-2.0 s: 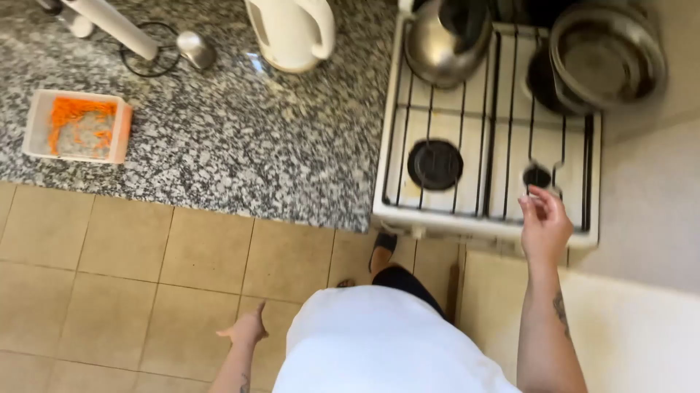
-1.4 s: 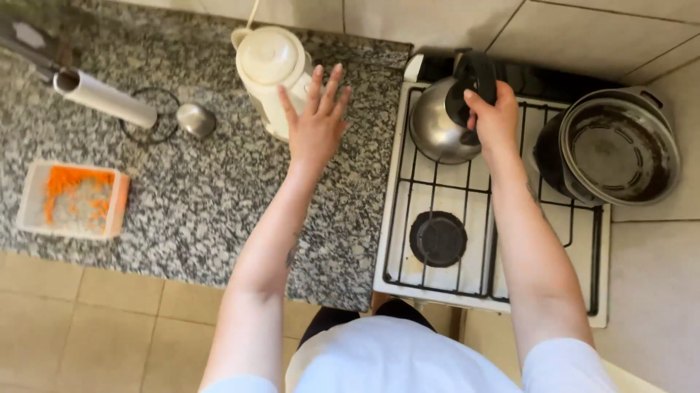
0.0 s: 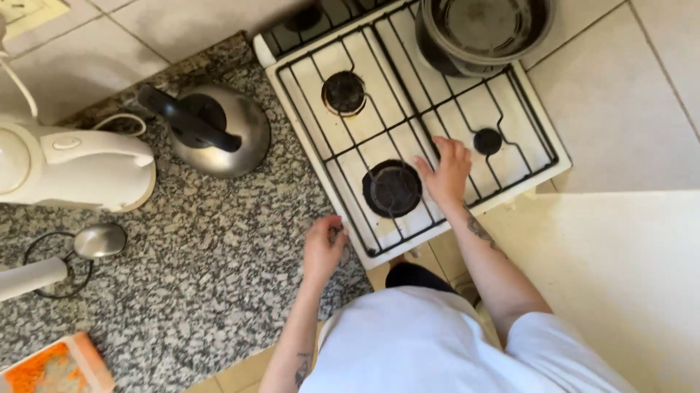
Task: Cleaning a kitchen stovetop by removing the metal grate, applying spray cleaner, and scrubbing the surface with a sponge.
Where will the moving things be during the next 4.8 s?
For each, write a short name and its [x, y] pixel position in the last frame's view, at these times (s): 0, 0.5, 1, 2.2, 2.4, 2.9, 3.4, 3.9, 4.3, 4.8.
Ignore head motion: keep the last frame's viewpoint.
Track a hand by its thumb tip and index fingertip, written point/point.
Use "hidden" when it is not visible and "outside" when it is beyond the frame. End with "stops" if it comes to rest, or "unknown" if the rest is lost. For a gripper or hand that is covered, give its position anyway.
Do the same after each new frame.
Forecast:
two-handled metal pot: [481, 27] [472, 9] [439, 121] [184, 286] stops
black metal stove grate: [363, 140] [363, 140] [363, 140] [363, 140] [363, 140] [371, 137] [374, 171] [224, 317] [197, 302] [195, 284]
black metal stove grate: [470, 98] [470, 98] [470, 98] [470, 98] [466, 93] [520, 52] [495, 71] [469, 74] [454, 69] [303, 199]
left hand: [345, 229]/[338, 218] [340, 251]/[332, 242] [307, 301]/[307, 290] [366, 254]/[344, 234] [397, 224]/[366, 213] [394, 224]/[392, 233] [398, 332]/[399, 338] outside [279, 379]/[289, 378] [316, 316]/[305, 339]
right hand: [415, 160]/[434, 139] [483, 51]/[473, 66] [507, 112]/[516, 136] [458, 129]/[494, 94] [462, 125]/[482, 88] [522, 115]/[557, 85] [517, 126]/[564, 101] [505, 130]/[553, 104] [493, 132]/[533, 99] [337, 268]/[328, 225]

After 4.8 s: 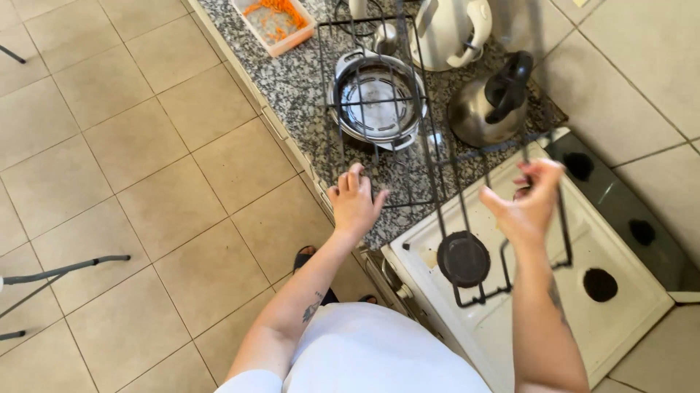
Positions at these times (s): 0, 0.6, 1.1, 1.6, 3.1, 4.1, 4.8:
black metal stove grate: [374, 107] [382, 90] stops
black metal stove grate: [492, 169] [388, 110] [387, 114] [376, 106] stops
clear spray bottle with blue label: hidden outside outside outside [409, 261] [375, 349] [489, 312]
left hand: [386, 195]/[365, 188] [154, 206]/[155, 203] [172, 100]/[175, 94] outside [304, 84]/[315, 89] [318, 90]/[331, 95] [279, 74]/[294, 78]
right hand: [479, 190]/[529, 173] [358, 94]/[381, 80] [345, 63]/[383, 46] [343, 19]/[353, 7] [451, 232]/[439, 247] [441, 351]/[433, 363] [577, 303]/[577, 328]

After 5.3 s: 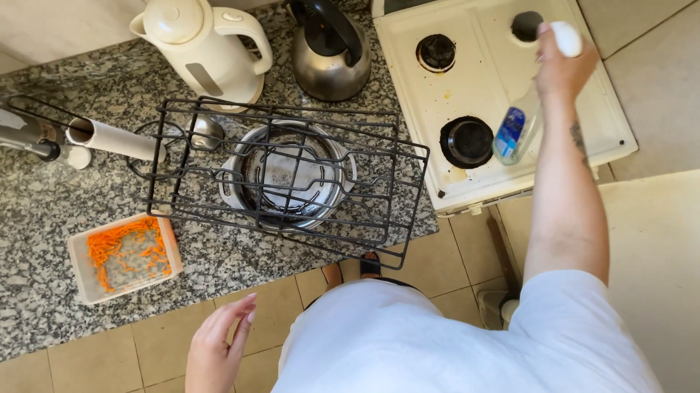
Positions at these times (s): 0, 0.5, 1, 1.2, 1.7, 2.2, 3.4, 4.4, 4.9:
clear spray bottle with blue label: [523, 120] [489, 168] [554, 215] [544, 243] [572, 276] [555, 214] [269, 238] outside outside
left hand: [251, 318]/[256, 299] [258, 309]/[265, 291] [278, 291]/[286, 273] [286, 288]/[295, 268] [307, 286]/[316, 268] [308, 310]/[315, 293] outside outside outside
right hand: [544, 24]/[551, 35] [460, 117]/[473, 112] [568, 151]/[576, 162] [564, 180]/[575, 184] [600, 216]/[608, 222] [571, 150]/[579, 156] [97, 230]/[100, 203] outside outside

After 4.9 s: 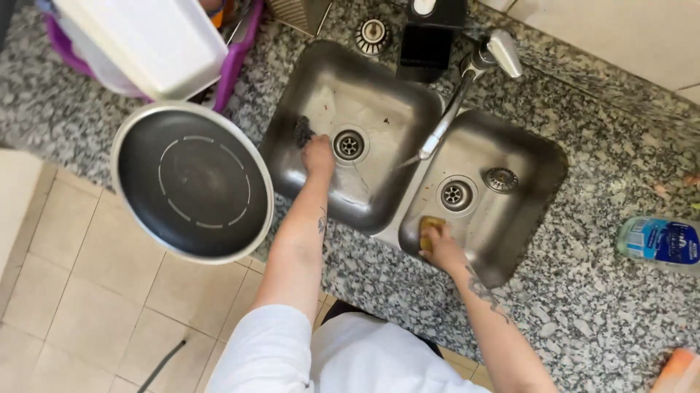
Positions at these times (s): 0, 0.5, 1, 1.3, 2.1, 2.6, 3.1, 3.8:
yellow sponge: [431, 229] [428, 236] [426, 233] [427, 234] [428, 231] [429, 236] [433, 251] [429, 236]
left hand: [325, 148]/[323, 144] [381, 121]/[380, 120] [364, 112]/[365, 108] [336, 124]/[345, 133] [341, 142]/[338, 144] [357, 124]/[356, 128] [364, 186]/[357, 186] [340, 189]/[345, 202]
right hand: [423, 252]/[424, 235] [425, 248]/[428, 244] [425, 245]/[428, 241] [425, 244]/[428, 240] [424, 242]/[428, 239] [424, 246]/[428, 243] [428, 223]/[430, 221] [427, 232]/[427, 228]

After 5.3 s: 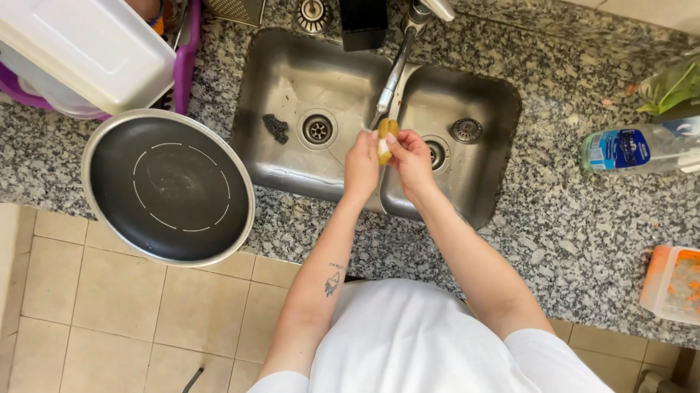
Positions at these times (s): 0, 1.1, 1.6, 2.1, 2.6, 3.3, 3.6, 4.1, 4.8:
yellow sponge: [386, 140] hidden hidden [349, 120] [369, 125] [459, 120] [451, 212] [492, 221] outside
grey steel wool scourer: [276, 128] [276, 128] [272, 135] [352, 119] [364, 120] [452, 117] [441, 210] [465, 206] outside
left hand: [376, 136]/[377, 144] [307, 170]/[313, 184] [307, 189]/[317, 198] [305, 187]/[313, 197] [333, 191]/[336, 205] [327, 195]/[323, 207] [342, 190]/[341, 198] [407, 212]/[411, 213] [684, 369]/[685, 372]
right hand: [390, 136]/[390, 136] [357, 96]/[360, 117] [269, 143]/[257, 121] [347, 104]/[341, 102] [358, 115]/[363, 103] [456, 103]/[455, 116] [440, 207]/[444, 194] [480, 231]/[481, 219] outside

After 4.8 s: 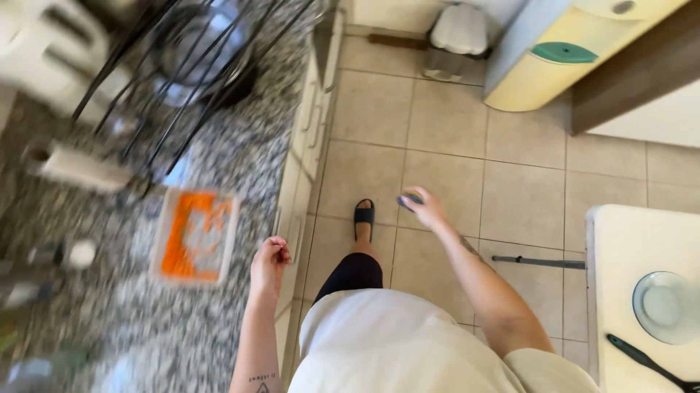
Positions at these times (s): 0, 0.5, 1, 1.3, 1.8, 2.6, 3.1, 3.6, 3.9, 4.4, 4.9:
yellow sponge: [409, 201] [522, 250] [575, 94] [580, 68] [556, 38] outside outside outside outside outside outside
grey steel wool scourer: [408, 200] [523, 239] [579, 77] [586, 47] [561, 15] outside outside hidden hidden hidden outside
left hand: [279, 247]/[283, 246] [375, 57]/[380, 64] [417, 21]/[419, 28] outside/[444, 4] outside [408, 26]/[394, 25] [347, 57]/[342, 60] outside outside outside outside
right hand: [403, 201]/[405, 191] [523, 237]/[525, 244] [572, 89]/[572, 94] [579, 59]/[578, 65] [591, 57]/[586, 67] outside outside outside outside outside outside

